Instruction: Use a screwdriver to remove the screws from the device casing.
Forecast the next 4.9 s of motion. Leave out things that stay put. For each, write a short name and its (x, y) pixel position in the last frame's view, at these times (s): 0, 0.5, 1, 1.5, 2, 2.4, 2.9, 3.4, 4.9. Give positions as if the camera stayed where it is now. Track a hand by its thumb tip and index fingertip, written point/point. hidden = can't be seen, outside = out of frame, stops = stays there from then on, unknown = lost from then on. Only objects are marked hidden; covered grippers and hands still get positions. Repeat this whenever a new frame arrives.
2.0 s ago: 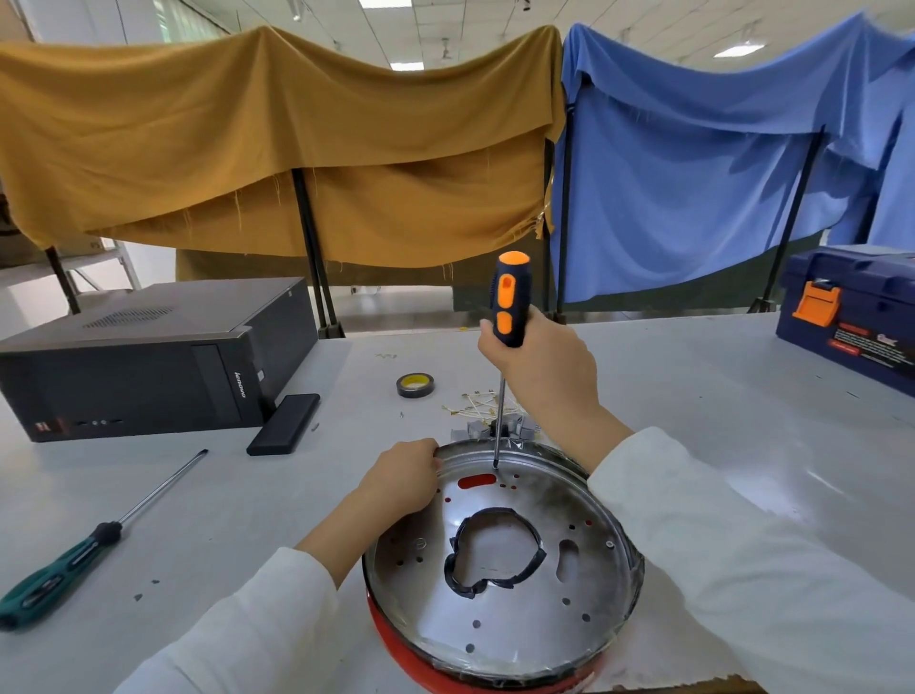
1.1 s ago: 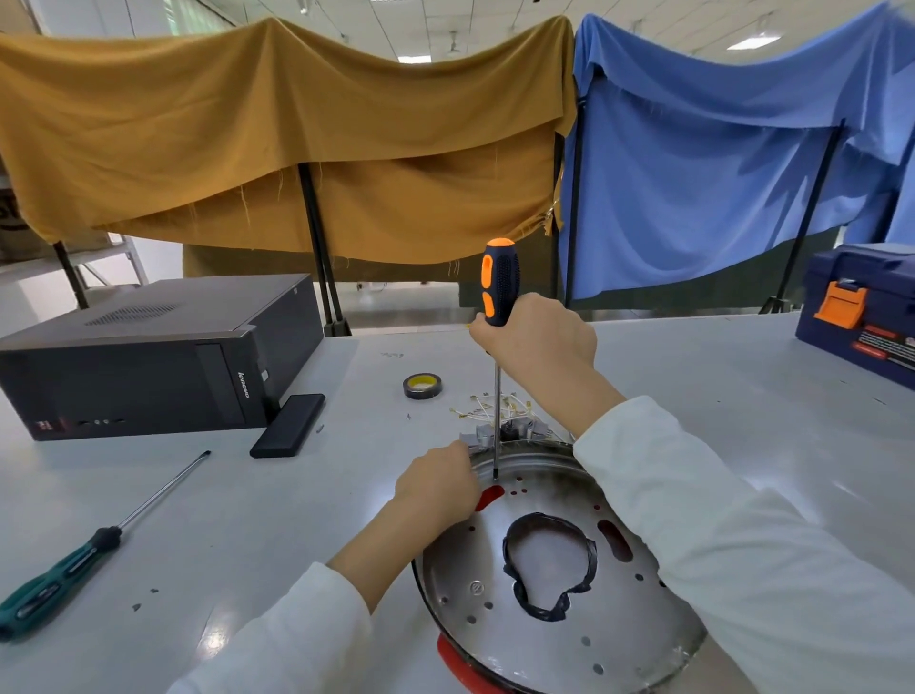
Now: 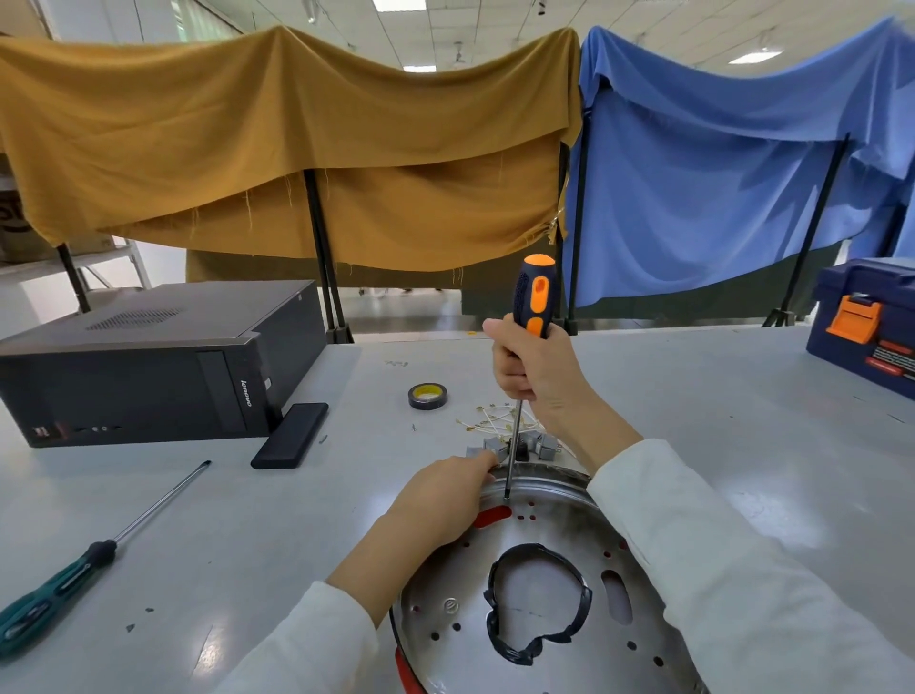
navy and orange screwdriver: (528, 353) (524, 351) (507, 352) (508, 350) (530, 349) (504, 351) (512, 349) (512, 359) (525, 356)
left hand: (477, 480)/(493, 459) (478, 473)/(481, 463) (482, 472)/(476, 471) (484, 471)/(477, 467) (487, 469)/(481, 463) (485, 470)/(480, 465) (482, 472)/(480, 457) (482, 472)/(479, 465) (483, 473)/(478, 466)
right hand: (481, 326)/(519, 348) (492, 313)/(503, 323) (480, 327)/(499, 325) (463, 326)/(496, 338) (497, 309)/(513, 327) (469, 330)/(491, 327) (469, 328)/(500, 335) (461, 337)/(474, 340) (532, 338)/(499, 342)

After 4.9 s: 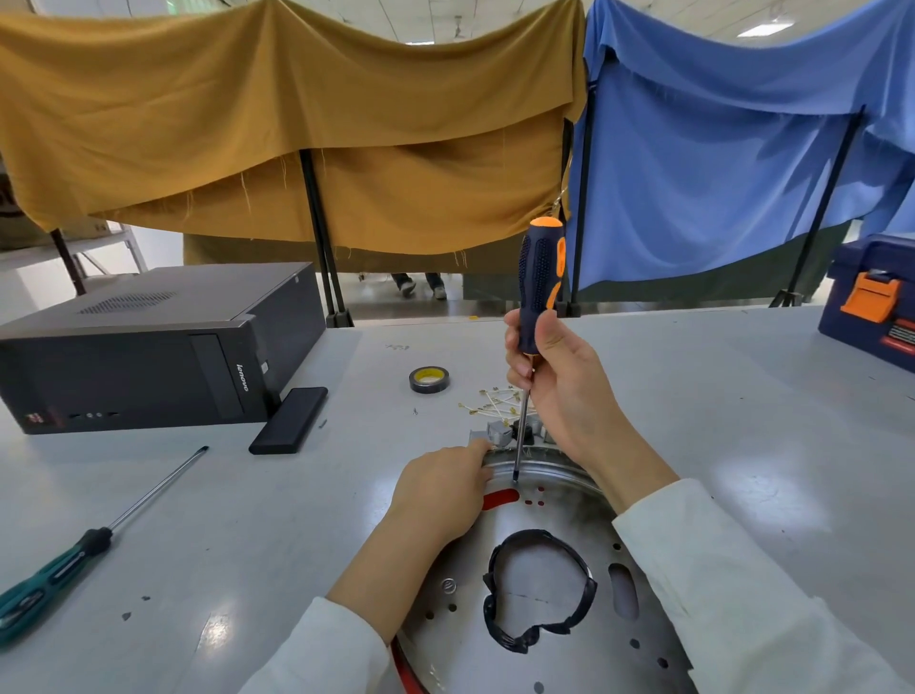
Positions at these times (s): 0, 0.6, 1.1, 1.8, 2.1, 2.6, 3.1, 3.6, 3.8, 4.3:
navy and orange screwdriver: (532, 333) (520, 331) (519, 331) (516, 333) (515, 331) (508, 332) (519, 332) stops
right hand: (539, 314)/(503, 319) (525, 298)/(501, 295) (525, 290)/(495, 289) (499, 286)/(506, 277) (515, 282)/(497, 277) (483, 299)/(492, 291) (494, 290)/(505, 284) (500, 287)/(506, 288) (505, 286)/(505, 280) (495, 294)/(500, 295)

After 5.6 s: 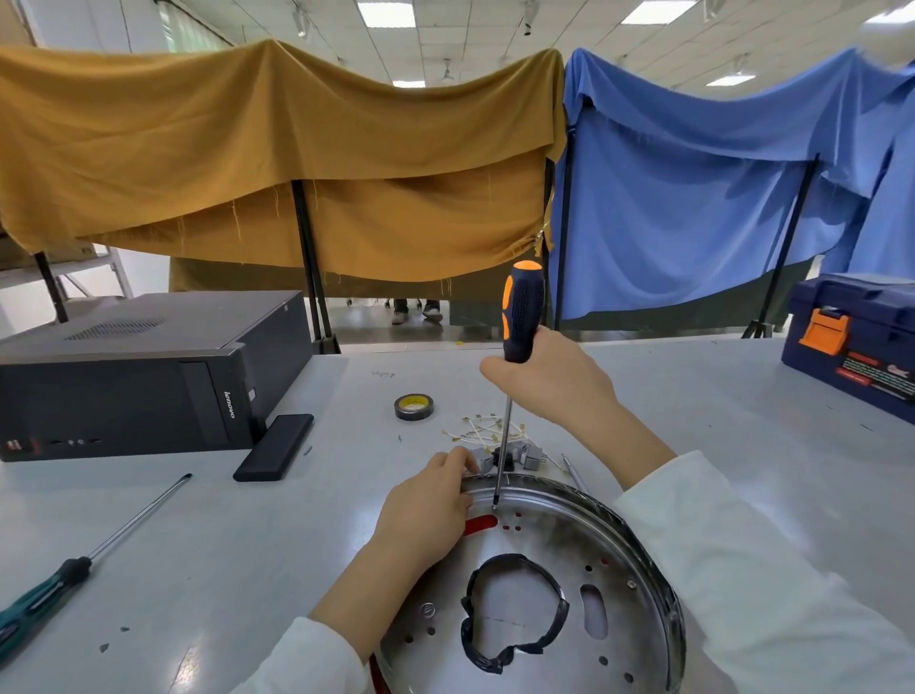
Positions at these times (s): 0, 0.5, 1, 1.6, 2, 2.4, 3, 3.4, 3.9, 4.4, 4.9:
navy and orange screwdriver: (516, 358) (531, 357) (555, 345) (523, 453) (514, 477) (511, 479) (511, 478) (513, 470) (545, 469) (546, 477) (556, 465)
round metal device casing with red base: (525, 610) (523, 608) (521, 608) (521, 614) (523, 625) (523, 628) (521, 626) (523, 622) (518, 618) (490, 603) (497, 608)
small metal screw: (495, 507) (495, 502) (497, 496) (452, 465) (399, 469) (402, 458) (398, 442) hidden hidden hidden hidden
left hand: (467, 482)/(476, 459) (495, 496)/(495, 480) (498, 485)/(496, 486) (453, 456)/(454, 460) (399, 466)/(396, 460) (398, 453)/(397, 454) (389, 441)/(392, 438) (449, 434)/(451, 439) (454, 481)/(462, 487) (412, 501)/(408, 486) (434, 482)/(455, 468)
right hand: (489, 361)/(514, 366) (511, 350)/(531, 371) (527, 331)/(551, 360) (509, 475)/(491, 451) (506, 490)/(493, 474) (506, 491)/(493, 473) (498, 490)/(492, 470) (504, 488)/(491, 470) (534, 492)/(517, 472) (543, 503)/(525, 478) (550, 493)/(530, 467)

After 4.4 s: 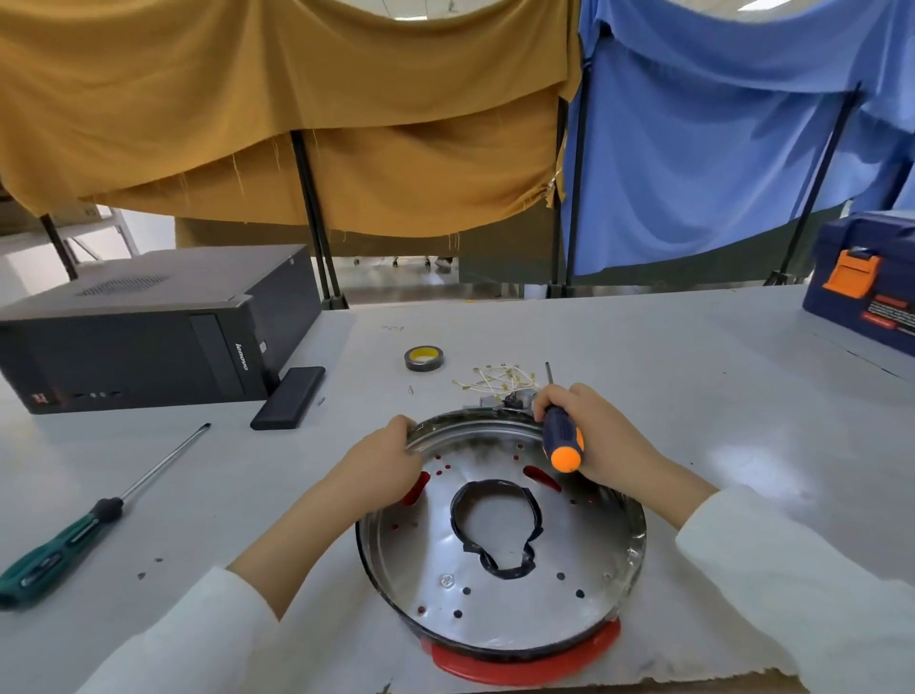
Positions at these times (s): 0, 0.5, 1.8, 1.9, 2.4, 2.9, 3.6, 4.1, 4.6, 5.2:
navy and orange screwdriver: (556, 419) (566, 407) (545, 325) (541, 329) (541, 332) (542, 329) (506, 312) (467, 305) (489, 296) (464, 307)
round metal device casing with red base: (500, 537) (507, 541) (519, 521) stops
left hand: (423, 444)/(419, 430) (445, 426)/(465, 413) (457, 424)/(465, 417) (458, 424)/(464, 416) (458, 423)/(465, 409) (455, 424)/(479, 395) (457, 422)/(478, 399) (457, 424)/(477, 397) (459, 428)/(488, 399) (458, 426)/(488, 396)
right hand: (552, 445)/(535, 420) (560, 435)/(540, 410) (514, 316)/(549, 344) (511, 322)/(545, 348) (510, 320)/(537, 343) (509, 318)/(529, 341) (480, 299)/(499, 310) (433, 299)/(446, 290) (453, 279)/(465, 288) (429, 304)/(447, 317)

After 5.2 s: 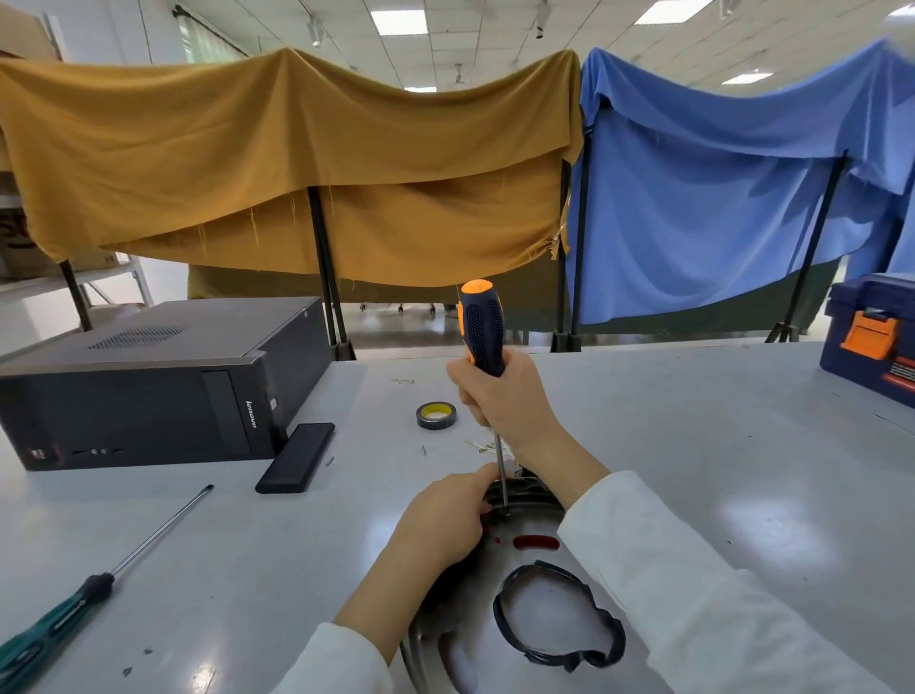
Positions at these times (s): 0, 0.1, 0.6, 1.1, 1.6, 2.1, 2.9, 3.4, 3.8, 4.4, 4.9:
navy and orange screwdriver: (490, 375) (501, 371) (533, 369) (523, 362) (537, 369) (544, 373) (523, 370) (507, 372) (512, 370) (517, 371) (527, 371)
right hand: (453, 371)/(473, 386) (459, 354)/(479, 368) (491, 342)/(530, 347) (488, 322)/(508, 340) (503, 330)/(519, 334) (502, 344)/(538, 366) (483, 345)/(513, 355) (464, 349)/(490, 360) (490, 341)/(505, 339) (519, 340)/(494, 342) (538, 333)/(506, 343)

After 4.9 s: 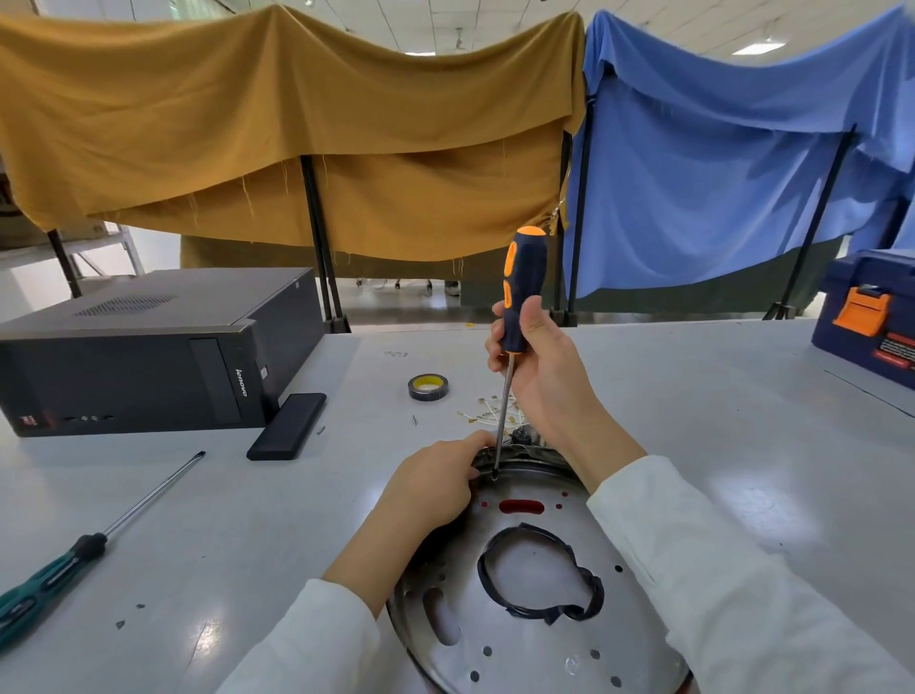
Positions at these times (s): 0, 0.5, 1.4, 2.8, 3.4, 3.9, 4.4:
right hand: (526, 298)/(495, 309) (491, 307)/(483, 312) (479, 302)/(507, 299) (493, 294)/(502, 297) (487, 303)/(505, 302) (480, 312)/(500, 304) (482, 310)/(505, 305)

